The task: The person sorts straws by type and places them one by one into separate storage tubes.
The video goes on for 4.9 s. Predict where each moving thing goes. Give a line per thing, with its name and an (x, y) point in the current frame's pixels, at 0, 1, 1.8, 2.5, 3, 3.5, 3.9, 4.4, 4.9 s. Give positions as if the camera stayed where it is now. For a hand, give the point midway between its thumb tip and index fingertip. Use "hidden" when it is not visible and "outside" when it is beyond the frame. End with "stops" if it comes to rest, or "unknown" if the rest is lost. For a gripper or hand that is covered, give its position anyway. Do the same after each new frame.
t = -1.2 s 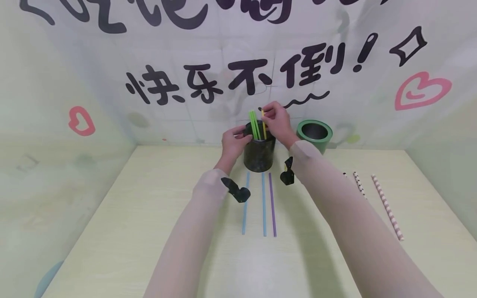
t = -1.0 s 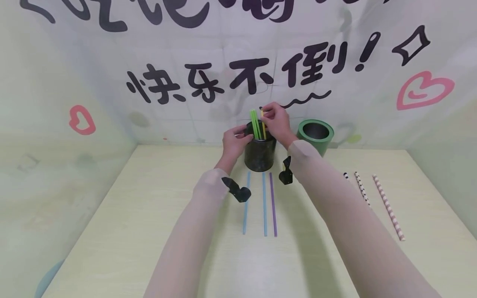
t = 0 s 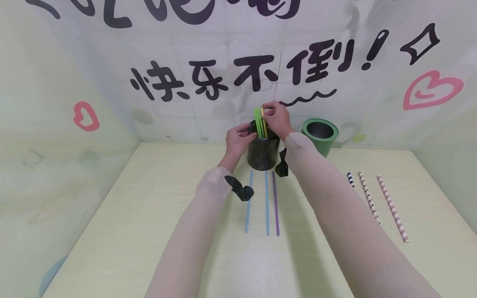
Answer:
right hand: (256, 112) (259, 118) (274, 146) (270, 173) (267, 174) (266, 175) (268, 175) (268, 175) (270, 168)

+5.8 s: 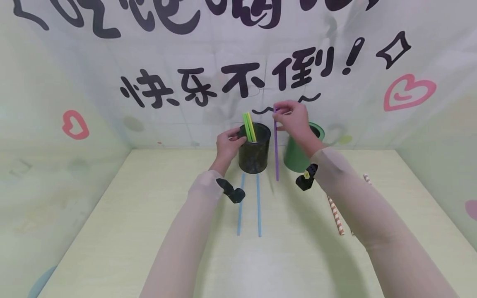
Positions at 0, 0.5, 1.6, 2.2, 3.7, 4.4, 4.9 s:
purple straw: (276, 143) (266, 111) (263, 122) (259, 127) (253, 128) stops
right hand: (267, 111) (260, 78) (255, 105) (250, 116) (247, 114) (252, 141) (254, 169)

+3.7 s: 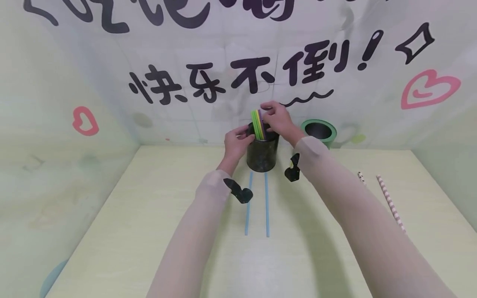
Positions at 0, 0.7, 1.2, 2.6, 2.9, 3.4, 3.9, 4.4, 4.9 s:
light blue straw: (267, 204) (267, 204) (267, 204) (267, 204) (267, 204) (266, 205) (269, 205) (272, 202) (274, 182)
right hand: (256, 111) (261, 139) (262, 168) (258, 177) (258, 178) (259, 178) (260, 177) (263, 172) (272, 148)

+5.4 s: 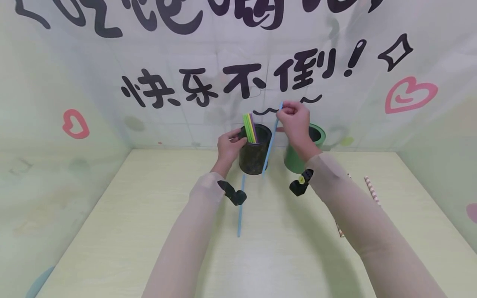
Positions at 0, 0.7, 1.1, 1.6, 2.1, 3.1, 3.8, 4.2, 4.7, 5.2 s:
light blue straw: (272, 139) (265, 107) (264, 117) (262, 127) (258, 128) stops
right hand: (273, 110) (264, 78) (259, 101) (255, 119) (252, 118) (251, 118) (247, 123) (251, 134) (250, 158) (242, 177)

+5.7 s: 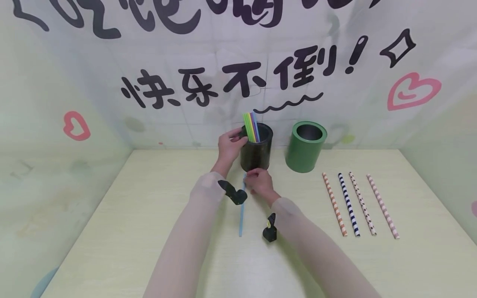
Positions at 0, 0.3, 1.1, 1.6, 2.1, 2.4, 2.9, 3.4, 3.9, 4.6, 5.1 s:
light blue straw: (243, 205) (243, 206) (243, 205) (246, 206) (247, 207) (249, 207) (252, 204) (259, 192) (269, 173) (282, 125) (281, 103)
right hand: (239, 177) (238, 177) (237, 178) (238, 178) (241, 178) (242, 177) (248, 173) (254, 158) (267, 136) (282, 93) (285, 74)

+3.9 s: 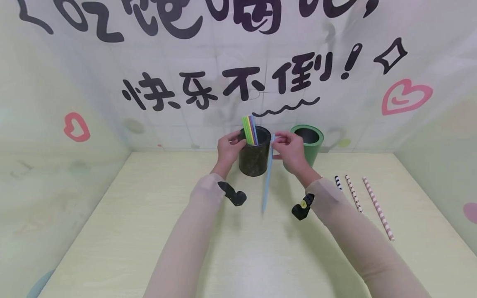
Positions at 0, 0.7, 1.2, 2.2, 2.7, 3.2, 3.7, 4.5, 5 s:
light blue straw: (268, 175) (281, 128) (280, 107) (266, 125) (264, 127) (260, 129) (254, 130) (260, 127) (260, 127)
right hand: (266, 139) (281, 97) (283, 79) (260, 113) (258, 119) (254, 119) (248, 119) (263, 118) (292, 124)

